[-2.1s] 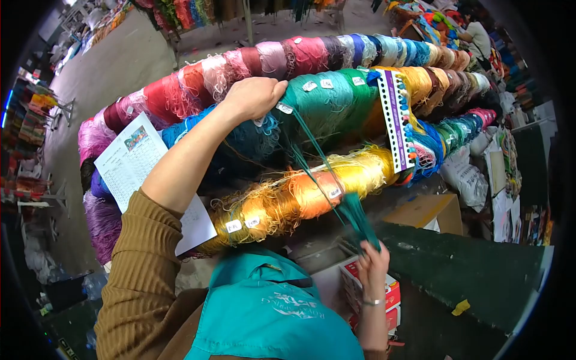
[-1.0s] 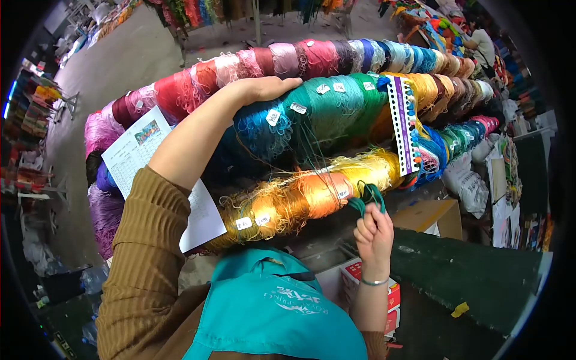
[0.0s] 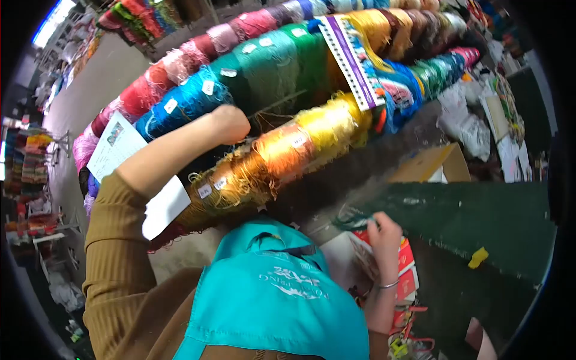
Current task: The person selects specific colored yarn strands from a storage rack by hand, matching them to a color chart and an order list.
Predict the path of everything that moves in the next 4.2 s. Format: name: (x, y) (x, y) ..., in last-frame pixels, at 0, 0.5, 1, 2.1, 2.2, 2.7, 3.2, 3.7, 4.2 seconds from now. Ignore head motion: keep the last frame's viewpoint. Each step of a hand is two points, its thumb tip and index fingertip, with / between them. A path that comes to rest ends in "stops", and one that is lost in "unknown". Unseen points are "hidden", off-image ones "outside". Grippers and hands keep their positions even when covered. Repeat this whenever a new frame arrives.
dark green yarn strands: (355, 221) (397, 207) (417, 211) (345, 186) (343, 184) (355, 155) hidden hidden hidden
left hand: (237, 136)/(233, 133) (394, 218)/(396, 204) (416, 210)/(412, 199) (333, 182)/(325, 180) (330, 180)/(322, 176) (333, 143)/(328, 145) (332, 83)/(323, 82) (340, 77)/(334, 79) (348, 74)/(345, 77)
right hand: (373, 222)/(375, 221) (406, 211)/(402, 208) (403, 212)/(400, 202) (337, 190)/(341, 150) (335, 187)/(340, 151) (339, 148)/(338, 137) (409, 94)/(406, 91) (409, 86)/(407, 83) (408, 83)/(406, 81)

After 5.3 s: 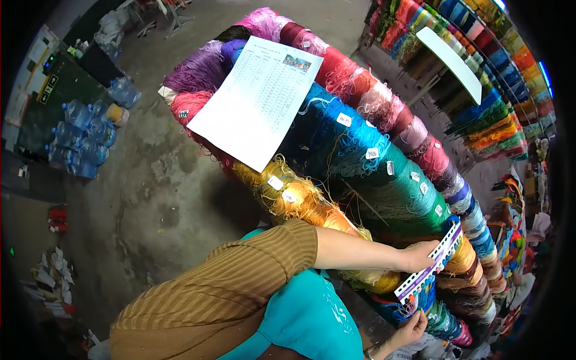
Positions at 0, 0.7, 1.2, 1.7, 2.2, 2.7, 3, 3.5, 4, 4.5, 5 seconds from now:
dark green yarn strands: hidden hidden (409, 268) hidden hidden hidden hidden (401, 250) (410, 229) (418, 206) (425, 182)
white and purple thread organizer card with yarn: (430, 263) (413, 223) (383, 212) (384, 212) (383, 211) (383, 211) (383, 211) (381, 209) (394, 206) (395, 216) (399, 216)
left hand: (434, 262)/(441, 256) (418, 223)/(437, 202) (385, 208)/(390, 205) (379, 214)/(385, 209) (380, 211)/(386, 209) (380, 210)/(387, 207) (380, 209)/(387, 207) (384, 201)/(390, 199) (397, 190)/(404, 183) (411, 174)/(408, 174) (417, 186)/(419, 185)
right hand: (420, 313)/(421, 310) (430, 320)/(430, 318) (410, 273)/(412, 268) (386, 245)/(386, 240) (385, 244)/(385, 240) (385, 244)/(385, 239) (385, 243)/(385, 239) (407, 254)/(408, 249) (444, 195)/(445, 190) (423, 179)/(423, 176) (425, 181)/(424, 178)

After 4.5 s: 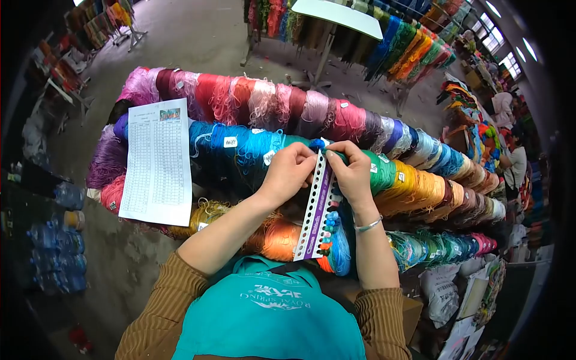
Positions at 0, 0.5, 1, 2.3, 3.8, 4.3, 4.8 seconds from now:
dark green yarn strands: (341, 181) (334, 155) (336, 160) (321, 160) (284, 170) (296, 174) (299, 178)
white and purple thread organizer card with yarn: (317, 205) (319, 204) (321, 207) (320, 212) (317, 211) (325, 213) (326, 212)
left hand: (315, 156)/(315, 157) (327, 165)/(331, 161) (319, 152)/(324, 154) (310, 156)/(318, 174) (266, 171)/(278, 158) (279, 173)/(292, 162) (276, 170)/(285, 162)
right hand: (331, 153)/(330, 151) (333, 154)/(332, 152) (328, 156)/(330, 154) (312, 151)/(324, 150) (313, 164)/(315, 157) (332, 161)/(331, 155) (333, 156)/(331, 151)

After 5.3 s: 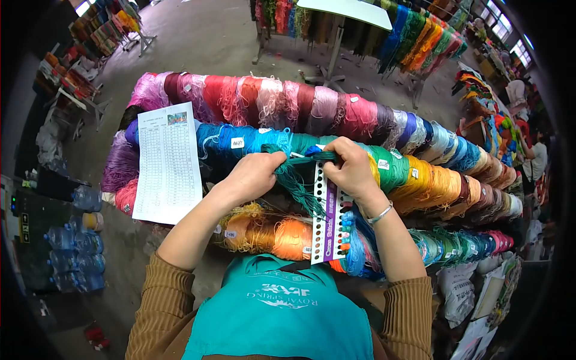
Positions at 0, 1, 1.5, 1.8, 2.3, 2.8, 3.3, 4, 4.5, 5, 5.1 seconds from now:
dark green yarn strands: (292, 175) (231, 111) (297, 140) (303, 140) (319, 140) (394, 140) (497, 303) hidden hidden hidden hidden
white and purple thread organizer card with yarn: (328, 210) (319, 218) (332, 201) (334, 202) (355, 200) (481, 218) hidden (467, 225) (475, 228) stops
printed paper order list: (168, 164) (168, 164) (168, 164) (171, 166) (169, 165) (164, 156) (209, 143) (300, 184) (306, 190) (359, 204) (359, 204)
left hand: (270, 171)/(277, 164) (214, 94)/(222, 90) (133, 151)/(130, 148) (140, 174)/(136, 163) (145, 177)/(148, 166) (139, 169)/(143, 158) (173, 154)/(178, 140) (258, 196)/(257, 185) (249, 176)/(256, 174) (303, 172)/(308, 160) (374, 190)/(383, 180)
right hand: (330, 163)/(329, 154) (315, 165)/(321, 153) (351, 199)/(357, 193) (348, 191)/(345, 191) (362, 197)/(362, 176) (478, 250)/(478, 235) unknown

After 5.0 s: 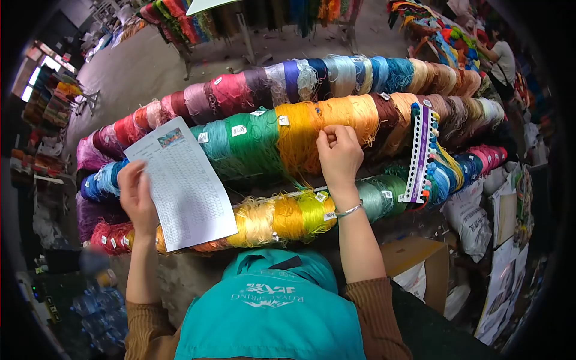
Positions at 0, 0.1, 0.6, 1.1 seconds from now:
golden orange yarn strands: (320, 121) (319, 123) (325, 136) (326, 134)
left hand: (145, 176)/(145, 165) (189, 167)/(193, 153) (316, 126)/(322, 100) (316, 126)/(323, 99)
right hand: (324, 134)/(328, 133) (325, 133)/(328, 133) (337, 139)/(339, 139) (335, 142)/(334, 143)

